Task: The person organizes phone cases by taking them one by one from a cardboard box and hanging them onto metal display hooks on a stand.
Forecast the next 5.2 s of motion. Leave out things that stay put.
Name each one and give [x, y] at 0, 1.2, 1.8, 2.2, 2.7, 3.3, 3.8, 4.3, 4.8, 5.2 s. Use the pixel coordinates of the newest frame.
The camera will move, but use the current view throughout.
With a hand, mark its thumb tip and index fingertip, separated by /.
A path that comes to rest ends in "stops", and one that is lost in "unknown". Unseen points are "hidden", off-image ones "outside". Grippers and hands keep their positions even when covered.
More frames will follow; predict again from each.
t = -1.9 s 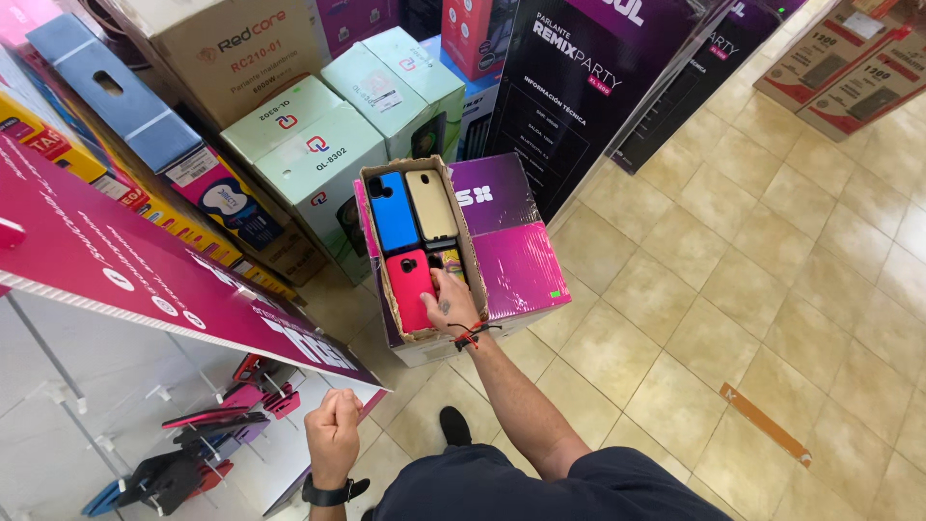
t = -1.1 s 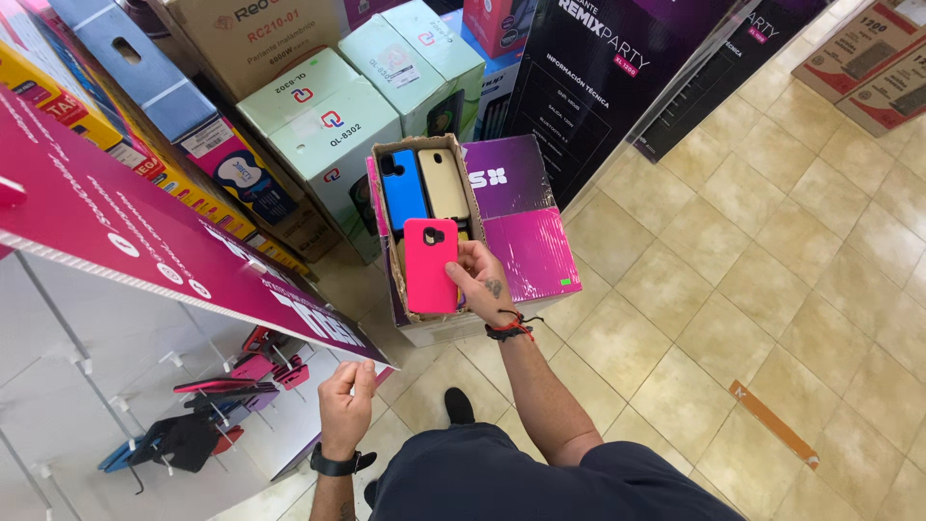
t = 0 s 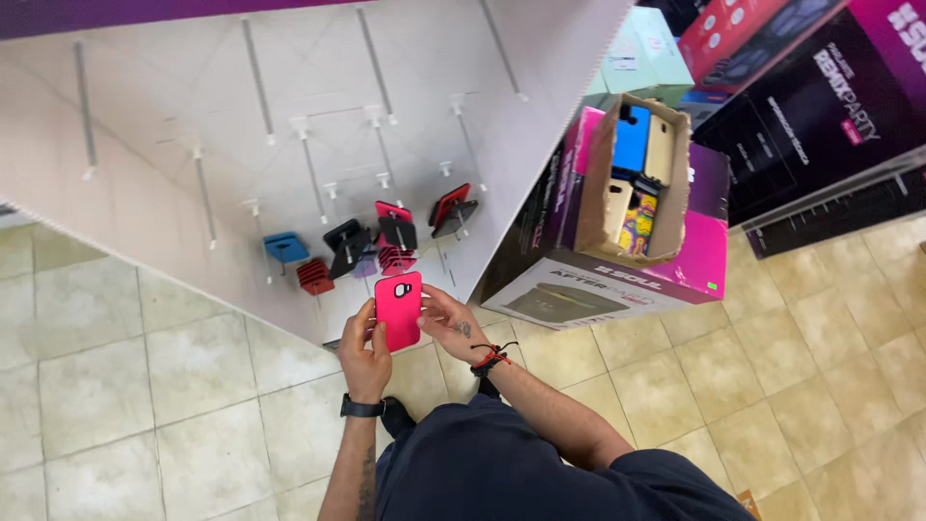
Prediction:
hot pink phone case: [398, 311] [279, 285] [276, 259] stops
gold phone case with dark trim: [613, 210] [613, 210] [613, 210] [613, 210] [613, 210] [597, 221] [624, 211] [577, 251] [420, 310] [338, 324]
left hand: [379, 320]/[369, 298] [295, 303]/[254, 269] [308, 328]/[275, 301] [368, 309]/[378, 321] [468, 287]/[469, 304] [506, 272]/[507, 293] [503, 271]/[503, 290] [500, 275]/[498, 256] [395, 305]/[388, 286] [319, 319]/[310, 307]
right hand: [414, 318]/[413, 284] [305, 303]/[294, 258] [315, 322]/[303, 287] [414, 289]/[405, 290] [606, 233]/[595, 235] [604, 212]/[615, 207] [633, 205]/[632, 201] [589, 245]/[588, 233] [434, 298]/[432, 284] [350, 327]/[360, 289]

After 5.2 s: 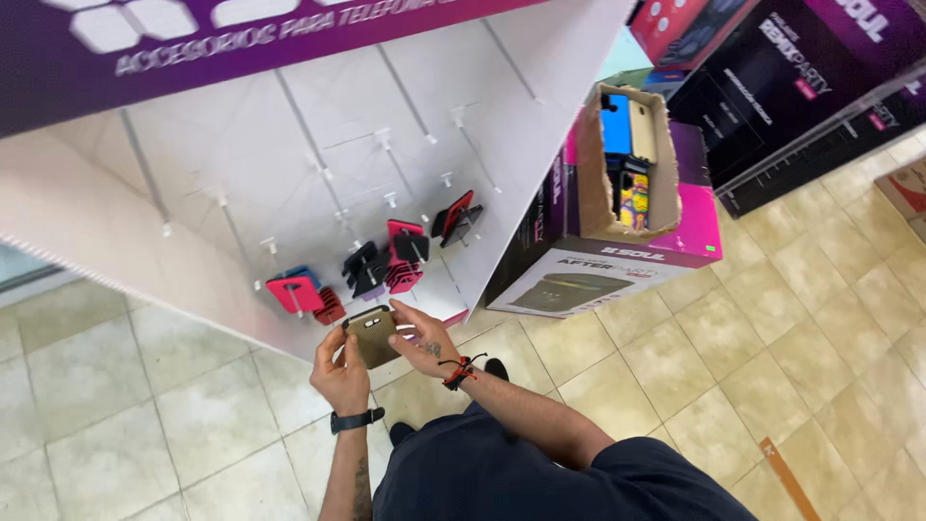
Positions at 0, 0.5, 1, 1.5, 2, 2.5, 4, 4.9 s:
gold phone case with dark trim: [372, 337] [330, 338] [319, 328] [312, 302] [297, 297] stops
left hand: [349, 337]/[338, 327] [320, 347]/[299, 326] [326, 342]/[287, 317] [326, 319]/[278, 292] [344, 343]/[349, 340] [416, 325]/[415, 349] [603, 225]/[588, 203] [627, 194]/[617, 172]
right hand: [387, 337]/[387, 299] [353, 344]/[344, 304] [345, 337]/[332, 292] [336, 319]/[322, 271] [366, 337]/[361, 346] [533, 275]/[539, 306] [635, 261]/[631, 268] [643, 256]/[639, 251]

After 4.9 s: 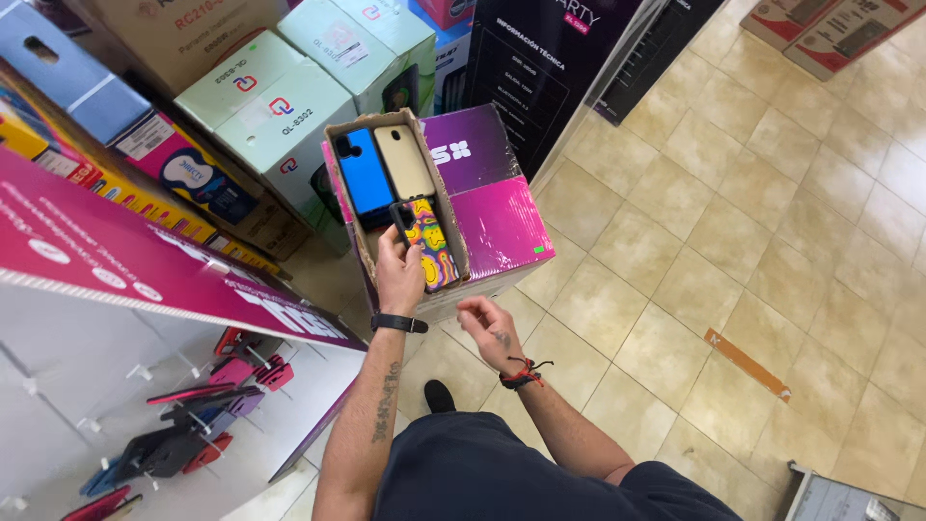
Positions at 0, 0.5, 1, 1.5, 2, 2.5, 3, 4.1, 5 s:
colorful patterned phone case: [425, 243] [404, 320] [307, 392] [217, 395] [174, 359] [171, 351] stops
black phone case: hidden [419, 249] [419, 249] [419, 249] [419, 249] [419, 249] [419, 249] [427, 256] [369, 336]
left hand: [415, 250]/[398, 226] [394, 327]/[381, 295] [314, 394]/[292, 368] [232, 387]/[195, 371] [205, 354]/[158, 337] [302, 379]/[281, 363] [422, 292]/[413, 267] [423, 254]/[414, 247] [357, 344]/[346, 319]
right hand: [457, 315]/[453, 309] [442, 315]/[439, 281] [351, 379]/[343, 341] [271, 370]/[257, 337] [246, 357]/[218, 311] [329, 368]/[313, 358] [430, 343]/[421, 344] [464, 329]/[456, 329] [397, 337]/[396, 294]

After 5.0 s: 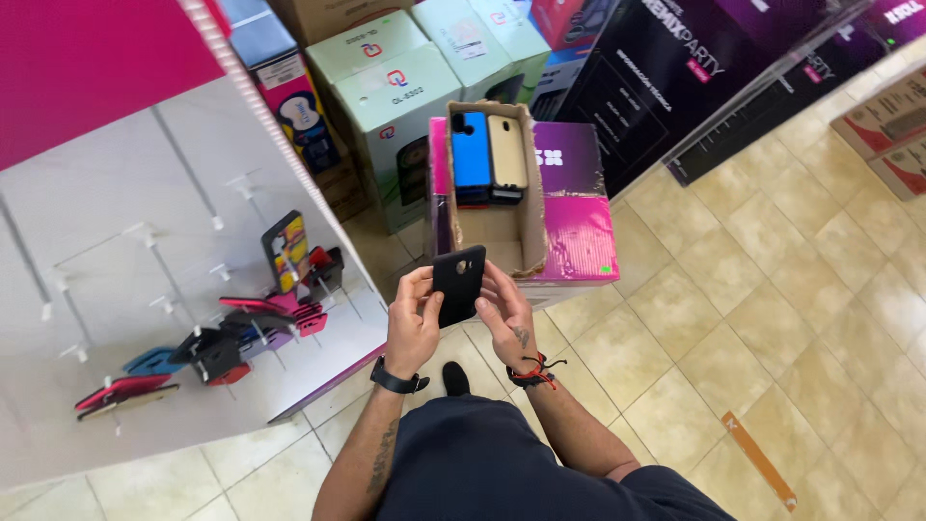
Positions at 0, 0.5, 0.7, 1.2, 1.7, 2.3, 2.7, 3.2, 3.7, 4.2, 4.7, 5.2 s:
black phone case: [457, 285] [338, 309] [305, 297] [289, 266] [284, 257] stops
smooth gold phone case: [506, 151] [506, 151] [506, 151] [506, 151] [506, 151] [506, 151] [506, 151] [511, 153] [503, 155] [520, 173] [470, 258] [340, 316]
left hand: [438, 292]/[435, 266] [329, 316]/[314, 298] [294, 306]/[277, 289] [279, 273]/[262, 257] [336, 320]/[323, 307] [465, 246]/[464, 229] [509, 215]/[487, 205] [514, 209]/[492, 196] [514, 203]/[498, 185] [503, 231]/[495, 202] [445, 291]/[439, 289] [331, 327]/[308, 307]
right hand: [478, 296]/[485, 259] [374, 319]/[372, 274] [343, 303]/[334, 263] [319, 277]/[315, 234] [384, 313]/[375, 288] [477, 307]/[468, 301] [515, 291]/[506, 295] [516, 283]/[509, 287] [520, 284]/[513, 286] [536, 247]/[534, 229] [486, 262]/[489, 235] [373, 310]/[371, 275]

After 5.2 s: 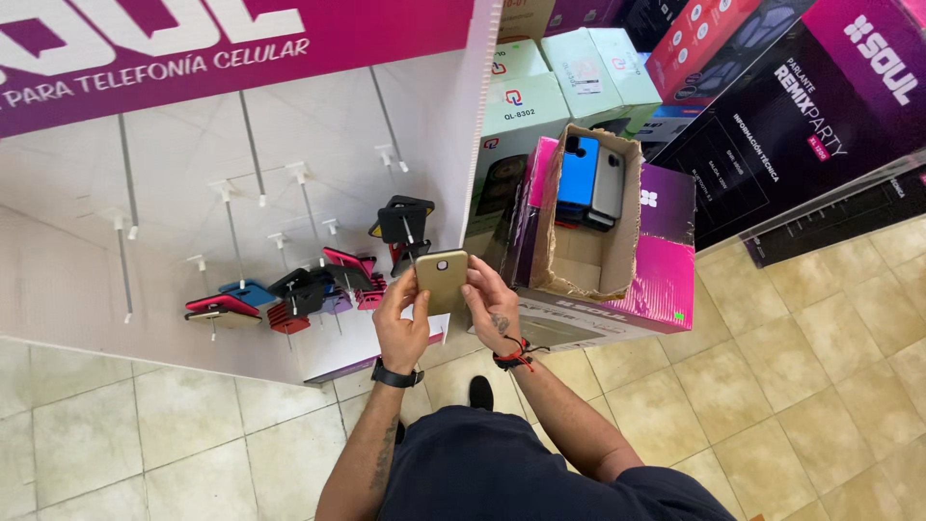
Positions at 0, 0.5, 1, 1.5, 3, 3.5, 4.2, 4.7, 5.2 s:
smooth gold phone case: [441, 281] [412, 250] [407, 236] stops
bright blue phone case: [577, 172] [577, 172] [577, 172] [577, 172] [567, 175] [583, 183] [491, 309] [378, 309] [349, 275]
left hand: [425, 291]/[413, 267] [400, 257]/[389, 234] [394, 278]/[379, 261] [457, 291]/[462, 289] [479, 287]/[480, 287] [486, 297]/[486, 295] [469, 320]/[461, 294] [364, 323]/[349, 304] [334, 284]/[321, 262]
right hand: [464, 287]/[471, 255] [428, 264]/[436, 226] [455, 283]/[461, 249] [528, 278]/[524, 260] [570, 190]/[577, 192] [589, 201]/[594, 189] [508, 332]/[502, 314] [401, 335]/[404, 281] [366, 291]/[372, 251]

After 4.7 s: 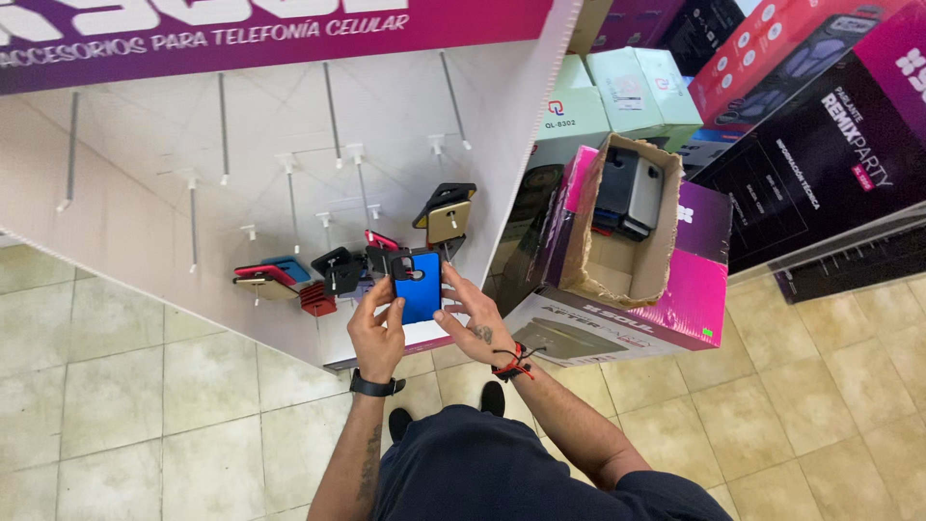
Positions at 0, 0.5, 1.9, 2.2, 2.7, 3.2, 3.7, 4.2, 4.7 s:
bright blue phone case: [417, 285] [391, 253] [369, 216] stops
dark gray phone case: [616, 181] [616, 181] [616, 181] [616, 181] [616, 181] [616, 183] [639, 187] [624, 262] [538, 297]
left hand: [401, 300]/[388, 280] [374, 262]/[365, 239] [527, 279]/[533, 262] [604, 256]/[607, 236] [601, 230]/[600, 231] [598, 211]/[604, 217] [612, 216]/[607, 228] [590, 294]/[588, 293] [503, 304]/[501, 278]
right hand: [436, 312]/[445, 261] [406, 269]/[414, 232] [560, 313]/[554, 297] [603, 317]/[591, 307] [624, 311]/[613, 311] [629, 302]/[618, 302] [651, 287]/[642, 281] [632, 273]/[628, 261] [539, 302]/[542, 281]

